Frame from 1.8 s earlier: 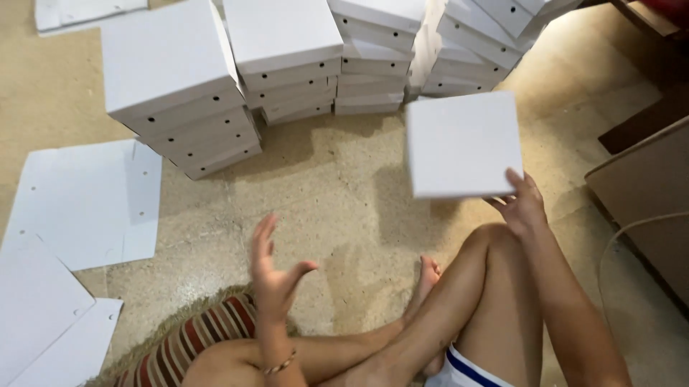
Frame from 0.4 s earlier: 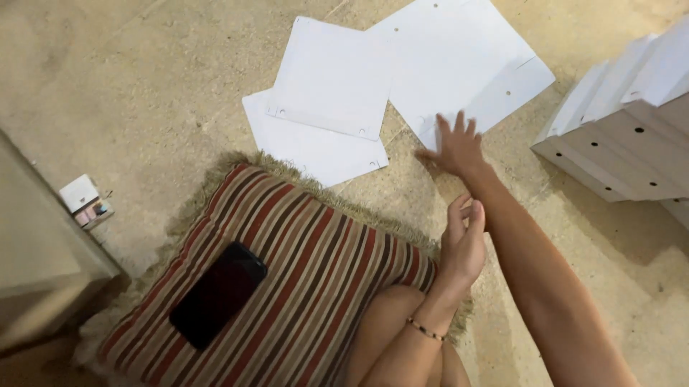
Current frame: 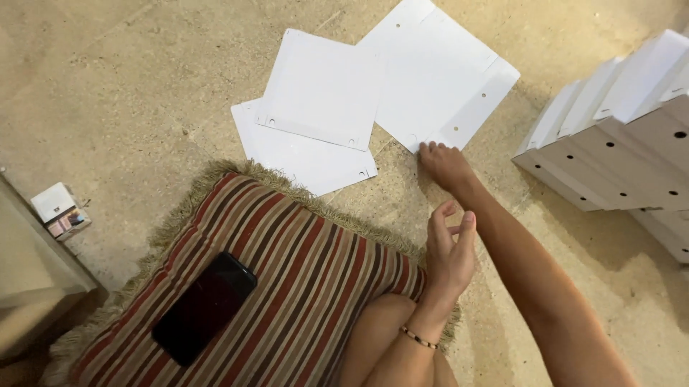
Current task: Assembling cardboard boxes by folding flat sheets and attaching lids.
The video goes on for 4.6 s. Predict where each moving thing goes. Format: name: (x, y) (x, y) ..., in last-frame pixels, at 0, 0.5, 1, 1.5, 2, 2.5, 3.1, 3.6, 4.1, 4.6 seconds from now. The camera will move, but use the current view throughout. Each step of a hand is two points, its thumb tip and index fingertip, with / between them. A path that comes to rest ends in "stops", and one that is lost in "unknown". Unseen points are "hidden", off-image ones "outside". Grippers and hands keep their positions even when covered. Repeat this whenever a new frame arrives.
white and gray cardboard box base: (433, 77) (476, 157) (527, 250) (587, 359) (613, 365) (629, 363) outside outside outside outside
left hand: (471, 213)/(453, 204) (471, 221)/(443, 207) (481, 254)/(452, 211) (544, 343)/(534, 333) outside/(520, 377) outside outside outside outside outside

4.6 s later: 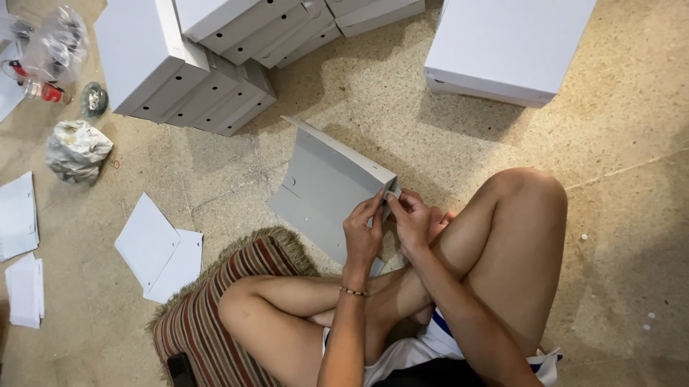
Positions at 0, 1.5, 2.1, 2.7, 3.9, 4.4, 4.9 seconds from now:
white and gray cardboard box base: (327, 193) (327, 177) (324, 180) (326, 174) (329, 210) (327, 206) (346, 199)
left hand: (381, 208)/(384, 190) (373, 265)/(363, 235) (337, 235)/(335, 239) (357, 210)/(353, 210) (278, 257)/(275, 241) (290, 241)/(252, 218) (349, 221)/(322, 202)
right hand: (385, 193)/(389, 194) (366, 215)/(372, 214) (367, 215)/(370, 216) (367, 218)/(369, 216) (376, 211)/(397, 185) (380, 205)/(402, 189) (369, 218)/(380, 209)

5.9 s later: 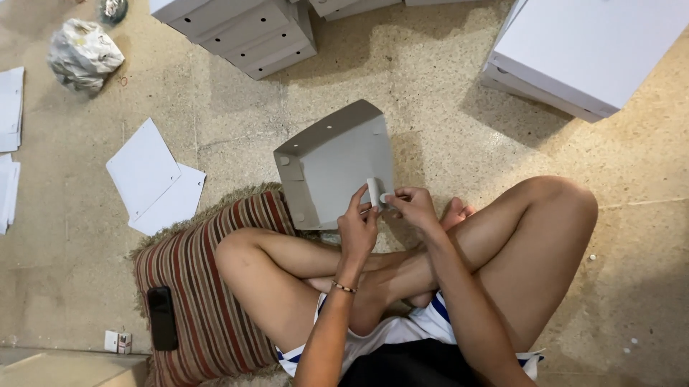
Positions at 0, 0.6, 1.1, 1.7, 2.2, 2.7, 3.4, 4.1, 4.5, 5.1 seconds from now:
white and gray cardboard box base: (337, 172) (333, 175) (330, 190) (354, 203) (346, 209) (347, 205) (346, 207) (345, 207) (342, 208) (330, 201)
left hand: (373, 209)/(366, 185) (376, 213)/(368, 186) (377, 218)/(371, 204) (401, 247)/(394, 232) (388, 187)/(391, 171) (390, 189)/(394, 172) (391, 189)/(393, 173) (390, 191)/(392, 175) (392, 186)/(386, 178) (388, 191)/(382, 177)
right hand: (386, 198)/(391, 197) (382, 204)/(384, 202) (379, 214)/(377, 215) (399, 189)/(404, 179) (403, 200)/(406, 184) (403, 194)/(404, 181) (402, 198)/(404, 181) (396, 198)/(397, 180) (392, 196)/(392, 179) (389, 206)/(386, 178)

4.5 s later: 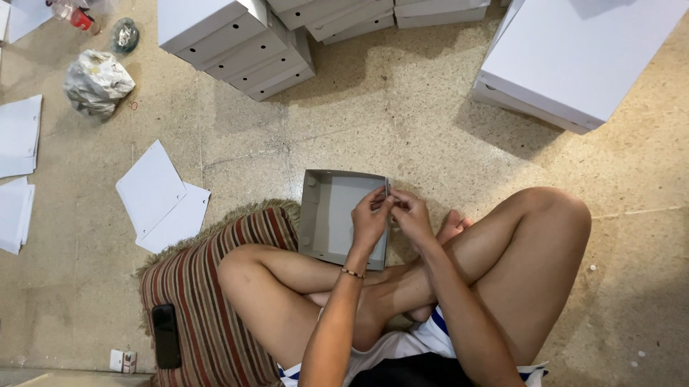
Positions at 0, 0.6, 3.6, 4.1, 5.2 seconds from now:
white and gray cardboard box base: (341, 217) (331, 210) hidden (375, 178) (375, 178)
white and gray cardboard lid: (151, 189) (151, 189) (151, 189) (121, 231) (549, 173)
right hand: (390, 206)/(391, 189) (387, 216)/(384, 188) (192, 238)/(181, 223) (213, 226)/(198, 214) (571, 276)/(588, 260)

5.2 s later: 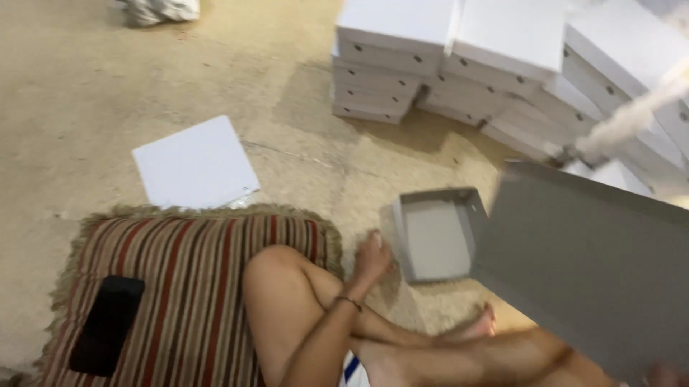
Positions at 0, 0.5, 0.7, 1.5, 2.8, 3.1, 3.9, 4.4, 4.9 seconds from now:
white and gray cardboard box base: (439, 235) (390, 199) (333, 168) (253, 110) stops
white and gray cardboard lid: (592, 269) (634, 267) (479, 232) (430, 237) (424, 227) (422, 246) (415, 203) (469, 214) (471, 214)
left hand: (384, 244)/(379, 232) (363, 226)/(359, 220) (345, 207)/(329, 212) (397, 239)/(374, 216) (402, 228)/(389, 230) (380, 252)/(372, 257) (390, 226)/(373, 224) (471, 255)/(452, 269) (518, 239)/(521, 231)
right hand: (658, 346)/(679, 336) (669, 364)/outside (485, 306)/(492, 295) (410, 251)/(437, 233) (409, 259)/(407, 242) (395, 253)/(398, 230) (433, 269)/(432, 266) (493, 262)/(496, 258) (497, 258)/(500, 252)

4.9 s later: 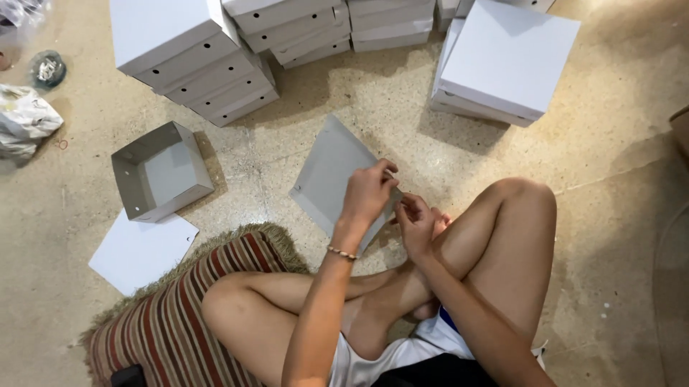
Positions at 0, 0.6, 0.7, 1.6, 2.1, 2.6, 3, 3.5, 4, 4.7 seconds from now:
white and gray cardboard lid: (342, 183) (336, 190) (334, 190) (338, 178) (338, 182) (332, 193) (330, 191) (335, 202) (360, 192) (352, 189)
left hand: (395, 182)/(394, 173) (379, 199)/(381, 196) (378, 202)/(381, 199) (381, 203)/(382, 202) (384, 203)/(386, 201) (384, 206)/(389, 201) (385, 209)/(388, 194) (390, 214)/(388, 187) (356, 251)/(352, 228) (350, 247)/(350, 244)
right hand: (397, 203)/(399, 196) (393, 199)/(390, 197) (394, 200)/(390, 199) (392, 202)/(389, 202) (391, 202)/(388, 202) (391, 201)/(390, 201) (392, 207)/(386, 197) (388, 207)/(393, 197) (406, 200)/(423, 196) (361, 236)/(364, 238)

